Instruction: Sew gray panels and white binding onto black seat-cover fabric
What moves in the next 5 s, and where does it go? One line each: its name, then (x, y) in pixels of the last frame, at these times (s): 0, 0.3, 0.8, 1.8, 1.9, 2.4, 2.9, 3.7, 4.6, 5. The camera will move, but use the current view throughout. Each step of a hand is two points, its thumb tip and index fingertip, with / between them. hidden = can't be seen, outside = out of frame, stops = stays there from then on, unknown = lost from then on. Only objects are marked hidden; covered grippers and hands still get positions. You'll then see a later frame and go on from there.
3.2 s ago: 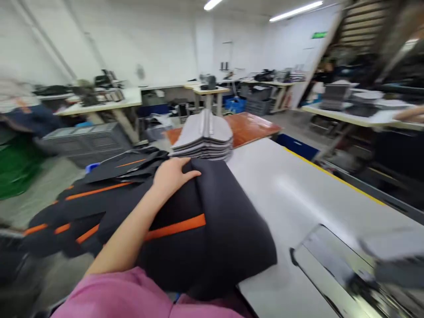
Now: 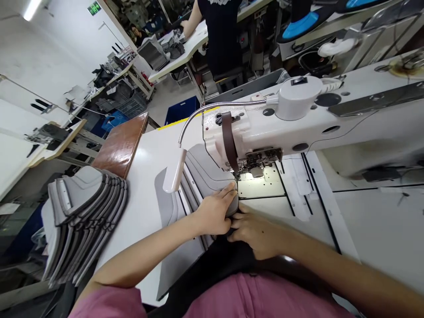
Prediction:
black fabric piece with gray backing: (209, 268) (211, 263) (214, 259) (217, 256) (218, 252) (221, 241) (230, 253) (230, 244) (222, 255) (215, 240)
gray panel with black, orange-striped face: (191, 201) (192, 199) (195, 195) (193, 194) (193, 192) (193, 176) (192, 194) (190, 182) (191, 189) (193, 178)
left hand: (225, 220)/(236, 192) (228, 216)/(238, 191) (233, 208)/(239, 189) (231, 202)/(240, 194) (232, 196)/(238, 194) (216, 203)/(230, 181) (233, 194)/(237, 189) (228, 216)/(229, 193) (231, 209)/(240, 189) (234, 191)/(238, 185)
right hand: (246, 250)/(231, 246) (247, 249)/(232, 246) (252, 241)/(235, 241) (244, 237)/(233, 232) (240, 230)/(232, 226) (264, 250)/(240, 231) (244, 231)/(227, 217) (251, 212)/(236, 191) (233, 238)/(230, 229) (236, 222)/(232, 212)

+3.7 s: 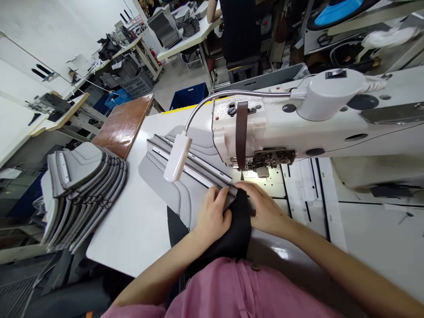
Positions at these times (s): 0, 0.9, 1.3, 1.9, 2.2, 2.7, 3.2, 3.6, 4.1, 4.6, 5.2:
black fabric piece with gray backing: (222, 237) (213, 246) (208, 232) (191, 220) (192, 219) (202, 227) (203, 221) (196, 215) (197, 198) (196, 180) (195, 170)
gray panel with black, orange-striped face: (189, 172) (190, 179) (194, 168) (195, 164) (195, 164) (195, 163) (193, 161) (189, 157) (189, 143) (187, 132) (182, 126)
left hand: (223, 210)/(228, 188) (227, 204)/(239, 186) (232, 187)/(238, 181) (235, 202)/(239, 180) (233, 199)/(239, 180) (233, 196)/(238, 182) (234, 186)/(239, 181) (231, 213)/(238, 195) (231, 193)/(241, 189) (229, 178)/(237, 182) (226, 166)/(228, 169)
right hand: (247, 209)/(235, 187) (226, 232)/(224, 222) (231, 217)/(228, 207) (226, 231)/(223, 223) (226, 232)/(224, 225) (225, 231)/(224, 223) (225, 225)/(219, 216) (222, 239)/(213, 229) (215, 236)/(214, 216) (216, 218)/(217, 198) (220, 201)/(219, 182)

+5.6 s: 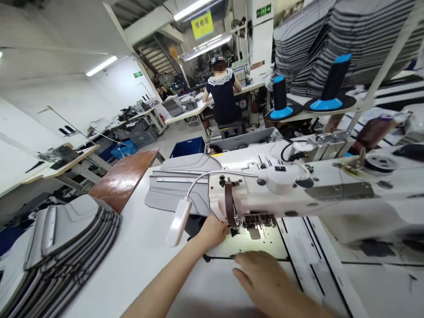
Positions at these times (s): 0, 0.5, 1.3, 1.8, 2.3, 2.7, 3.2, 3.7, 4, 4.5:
black fabric piece with gray backing: (195, 226) (188, 240) (172, 270) (182, 302) (183, 296) (193, 303) (198, 303) (197, 292) (200, 268) (198, 236)
gray panel with black, orange-striped face: (180, 181) (164, 208) (117, 287) (123, 291) (126, 291) (138, 297) (140, 302) (142, 304) (152, 309) (164, 279)
white binding strip with black edge: hidden (311, 253) outside outside outside outside outside outside outside (238, 293)
right hand: (242, 261)/(240, 261) (330, 255)/(333, 248) outside/(260, 309) outside/(214, 283) (216, 309)/(201, 286) (229, 315)/(214, 292) (232, 312)/(218, 286) unknown

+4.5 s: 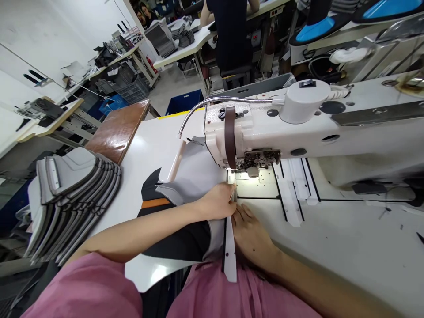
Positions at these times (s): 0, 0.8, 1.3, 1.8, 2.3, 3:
black fabric piece with gray backing: (195, 181) (199, 171) (198, 163) (197, 156) (191, 157) (186, 151)
gray panel with black, orange-striped face: (166, 212) (168, 192) (168, 194) (169, 196) (176, 206) (177, 194)
white binding strip with black edge: (230, 221) (231, 186) hidden hidden hidden hidden
left hand: (230, 203)/(235, 200) (233, 201)/(235, 188) unknown
right hand: (233, 222)/(227, 210) (224, 237)/(222, 220) unknown

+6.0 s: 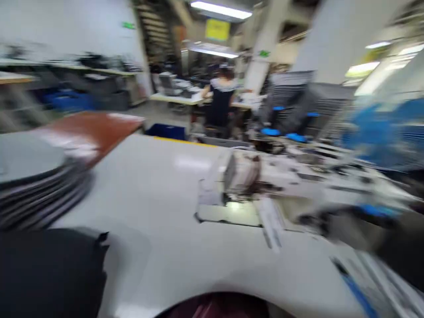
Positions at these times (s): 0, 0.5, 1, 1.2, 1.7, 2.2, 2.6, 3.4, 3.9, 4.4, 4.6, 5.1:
black fabric piece with gray backing: hidden hidden hidden (177, 206) (149, 262) (142, 260) (143, 263) (195, 288) (198, 282) (205, 280) stops
gray quilted panel: hidden outside outside outside outside outside outside (180, 213) (184, 210) (188, 208) (187, 210) (187, 213)

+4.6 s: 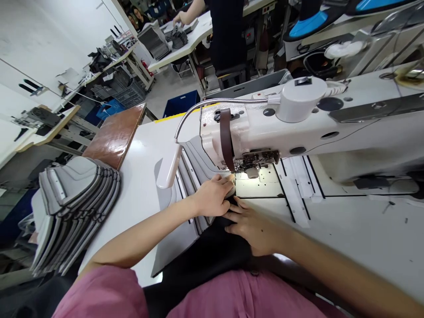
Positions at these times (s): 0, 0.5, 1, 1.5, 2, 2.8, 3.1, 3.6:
black fabric piece with gray backing: (207, 258) (208, 259) (212, 244) (209, 243) (217, 251) (218, 243) (218, 239) (212, 243)
gray quilted panel: (187, 192) (188, 194) (188, 184) (189, 171) (182, 185) (179, 175) (180, 170) (184, 178)
left hand: (223, 202)/(231, 191) (223, 202)/(231, 197) (228, 187)/(228, 189) (210, 200)/(223, 186) (225, 190)/(230, 188) (216, 215)/(229, 189) (218, 212)/(229, 190) (225, 204)/(234, 184)
right hand: (240, 246)/(225, 236) (237, 242)/(230, 236) (236, 217)/(229, 215) (248, 245)/(224, 236) (224, 225)/(212, 213) (242, 217)/(228, 189) (240, 212)/(230, 185) (229, 227)/(226, 216)

